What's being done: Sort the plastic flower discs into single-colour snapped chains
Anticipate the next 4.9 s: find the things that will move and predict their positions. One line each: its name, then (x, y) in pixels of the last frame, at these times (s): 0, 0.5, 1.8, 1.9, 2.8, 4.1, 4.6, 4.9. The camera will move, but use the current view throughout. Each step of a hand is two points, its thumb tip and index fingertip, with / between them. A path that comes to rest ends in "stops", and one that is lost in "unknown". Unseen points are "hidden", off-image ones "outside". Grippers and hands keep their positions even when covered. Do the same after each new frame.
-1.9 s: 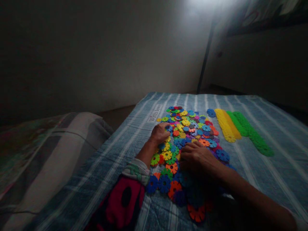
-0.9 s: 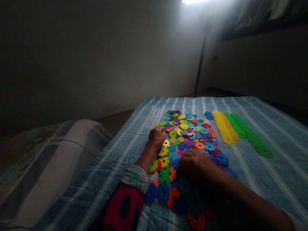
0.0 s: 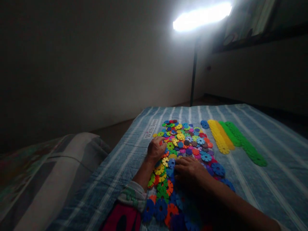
pile of multicoloured plastic flower discs: (182, 167) (180, 164) (186, 157) (185, 157) (181, 159) hidden (181, 156) (182, 156)
left hand: (165, 143)/(166, 139) (170, 147)/(172, 142) (187, 164)/(191, 157) (185, 166)/(190, 161) (171, 143)/(178, 141) unknown
right hand: (175, 176)/(176, 174) (189, 156)/(191, 157) (203, 168)/(201, 169) stops

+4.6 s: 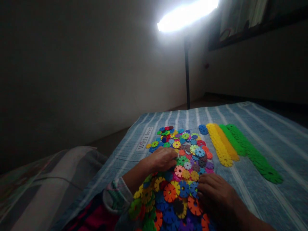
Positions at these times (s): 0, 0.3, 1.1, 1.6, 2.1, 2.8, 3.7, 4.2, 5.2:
green plastic flower disc: hidden hidden (158, 134) (158, 134) (158, 134) (161, 134) (203, 136) (246, 143) hidden
left hand: (175, 163)/(177, 162) (181, 144)/(181, 141) (186, 173)/(182, 171) (184, 162)/(178, 154) (179, 143)/(174, 140) (159, 136)/(162, 135) (197, 137)/(203, 136) (235, 145)/(243, 147) unknown
right hand: (200, 190)/(196, 192) (201, 191)/(197, 191) (201, 191)/(196, 191) (202, 191)/(197, 192) (202, 192)/(197, 191) (202, 193)/(197, 191) (196, 187)/(197, 190) (192, 186)/(189, 181) (200, 189)/(195, 191)

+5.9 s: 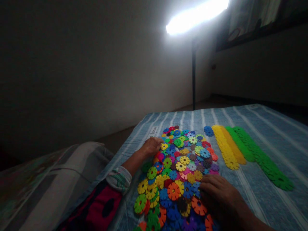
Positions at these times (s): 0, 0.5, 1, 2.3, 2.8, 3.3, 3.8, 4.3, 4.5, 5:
green plastic flower disc: hidden hidden (169, 133) (240, 140) hidden hidden hidden hidden hidden hidden
left hand: (160, 145)/(164, 146) (166, 143)/(169, 139) (169, 138)/(169, 138) (232, 141)/(237, 142) (179, 137)/(182, 136) (175, 141)/(178, 141) (180, 150)/(179, 148) (191, 143)/(185, 139) (188, 149)/(181, 143) (200, 151)/(196, 145)
right hand: (204, 191)/(198, 191) (204, 189)/(200, 190) (202, 189)/(199, 191) (196, 187)/(197, 186) (201, 187)/(198, 190) (203, 189)/(198, 190) stops

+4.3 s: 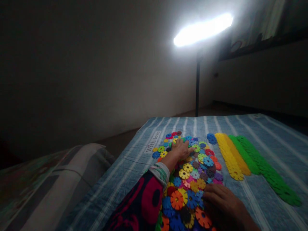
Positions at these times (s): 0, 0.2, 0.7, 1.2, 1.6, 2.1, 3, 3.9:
left hand: (194, 149)/(188, 145) (192, 155)/(184, 149) (204, 158)/(200, 152) (195, 153)/(191, 150) (194, 162)/(191, 154) (212, 168)/(211, 162) (187, 161)/(186, 157) (185, 157)/(189, 159)
right hand: (209, 201)/(203, 198) (207, 199)/(202, 199) (208, 199)/(202, 198) (207, 197)/(203, 198) stops

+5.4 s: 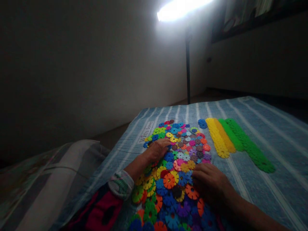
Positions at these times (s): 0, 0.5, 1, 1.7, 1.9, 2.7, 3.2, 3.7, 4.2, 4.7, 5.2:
left hand: (167, 149)/(171, 148) (182, 154)/(182, 157) (186, 164)/(188, 164) (173, 161)/(175, 162) (177, 149)/(180, 150) (170, 163)/(174, 160) (168, 149)/(172, 146) unknown

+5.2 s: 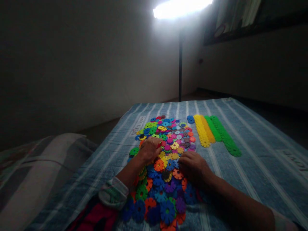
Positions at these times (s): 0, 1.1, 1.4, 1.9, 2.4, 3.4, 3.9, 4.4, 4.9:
green plastic flower disc: (163, 137) (163, 137) (163, 138) (175, 147) (211, 147) hidden hidden hidden hidden
large green plastic flower disc: (141, 192) (141, 192) (141, 192) (141, 192) (141, 192) (141, 192) (140, 193) (152, 184) (238, 151)
left hand: (160, 148)/(162, 145) (156, 141)/(160, 136) (161, 142)/(163, 136) (171, 146)/(171, 147) (170, 144)/(171, 145) (143, 140)/(145, 138) (146, 140)/(149, 138) stops
right hand: (180, 163)/(179, 166) (181, 163)/(179, 166) (181, 163)/(179, 165) (186, 154)/(183, 149) (218, 145)/(216, 151) (201, 162)/(199, 164) (141, 198)/(144, 194) (157, 178)/(158, 184) (239, 146)/(237, 149)

